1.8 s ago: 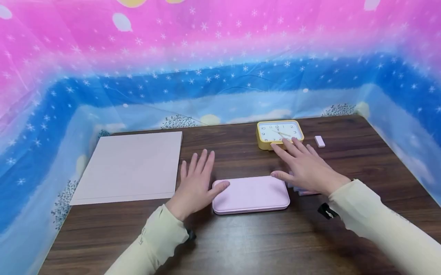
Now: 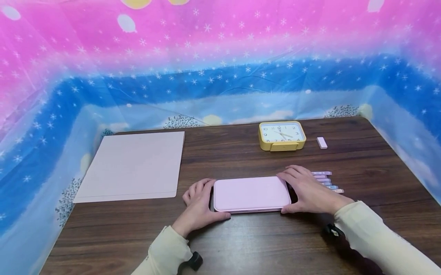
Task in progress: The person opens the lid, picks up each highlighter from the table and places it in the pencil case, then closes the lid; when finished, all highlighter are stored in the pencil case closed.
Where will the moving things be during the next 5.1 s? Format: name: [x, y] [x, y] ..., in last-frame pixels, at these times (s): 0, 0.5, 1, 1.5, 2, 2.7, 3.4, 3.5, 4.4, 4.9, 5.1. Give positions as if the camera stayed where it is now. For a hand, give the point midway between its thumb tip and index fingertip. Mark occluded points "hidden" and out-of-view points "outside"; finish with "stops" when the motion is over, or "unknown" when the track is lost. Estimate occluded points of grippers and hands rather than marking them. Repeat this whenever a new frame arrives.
pink pencil case: [252, 194] [251, 194] [251, 195] [251, 195] [251, 192] [250, 186] stops
right hand: [271, 190] [270, 191] [270, 192] [272, 187] [280, 169] [276, 156] [277, 155] [277, 156] [292, 155] [323, 164] [324, 167]

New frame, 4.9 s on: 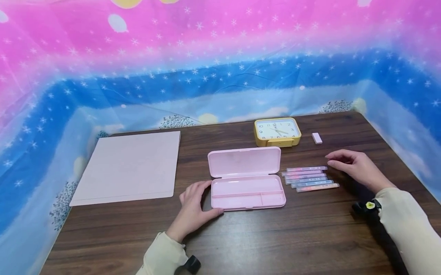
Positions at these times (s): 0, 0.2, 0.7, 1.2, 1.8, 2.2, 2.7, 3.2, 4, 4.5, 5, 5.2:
lilac highlighter with pink tip: [307, 169] [307, 169] [305, 168] [305, 167] [312, 160] [296, 162] [267, 174] [257, 184] [255, 188] stops
right hand: [318, 159] [319, 162] [315, 165] [316, 165] [324, 160] [307, 159] [280, 168] [267, 177] [265, 182] [270, 177] [288, 163] [294, 160]

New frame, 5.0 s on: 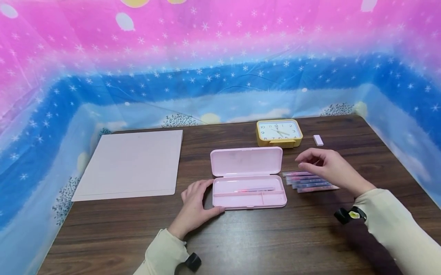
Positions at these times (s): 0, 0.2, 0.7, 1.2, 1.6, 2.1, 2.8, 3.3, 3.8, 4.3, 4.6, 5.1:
pink highlighter: [300, 174] [300, 174] [300, 174] [300, 174] [303, 172] [301, 171] [301, 166] [305, 155] [280, 161] [257, 176] [255, 181] [256, 183]
right hand: [290, 163] [296, 160] [312, 157] [312, 166] [308, 168] [307, 169] [310, 166] [315, 157] [291, 160] [270, 171] [266, 176] [265, 178]

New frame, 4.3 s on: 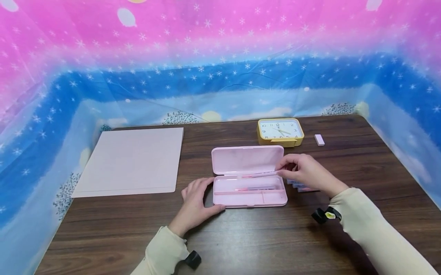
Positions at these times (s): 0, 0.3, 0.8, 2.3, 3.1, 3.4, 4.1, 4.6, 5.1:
pink highlighter: [258, 175] [257, 180] [257, 182] [254, 185] stops
purple and pink highlighter: [307, 177] [307, 177] [307, 177] [307, 177] [307, 176] [306, 176] [305, 173] [309, 168] [299, 167]
right hand: [271, 170] [267, 175] [266, 177] [309, 164] [314, 170] [313, 171] [313, 171] [319, 168] [306, 166]

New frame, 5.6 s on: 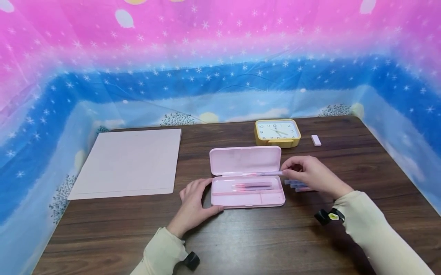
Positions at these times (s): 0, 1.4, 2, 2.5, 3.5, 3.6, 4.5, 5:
purple and pink highlighter: [263, 174] [252, 179] stops
grey-blue highlighter: [304, 180] [304, 180] [304, 180] [304, 180] [304, 180] [304, 180] [306, 174] [290, 172]
right hand: [275, 171] [264, 176] [272, 165] [294, 161] [310, 175] [310, 175] [313, 172] [300, 169]

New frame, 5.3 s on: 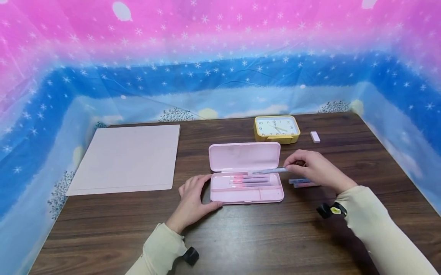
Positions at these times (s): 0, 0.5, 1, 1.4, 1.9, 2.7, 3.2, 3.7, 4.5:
grey-blue highlighter: [267, 171] [254, 179] stops
light blue highlighter: [300, 181] [300, 181] [300, 181] [300, 181] [300, 181] [311, 179] [310, 178] [309, 176] [309, 172]
right hand: [279, 166] [263, 172] [261, 174] [262, 172] [288, 163] [316, 174] [314, 174] [314, 173] [315, 169]

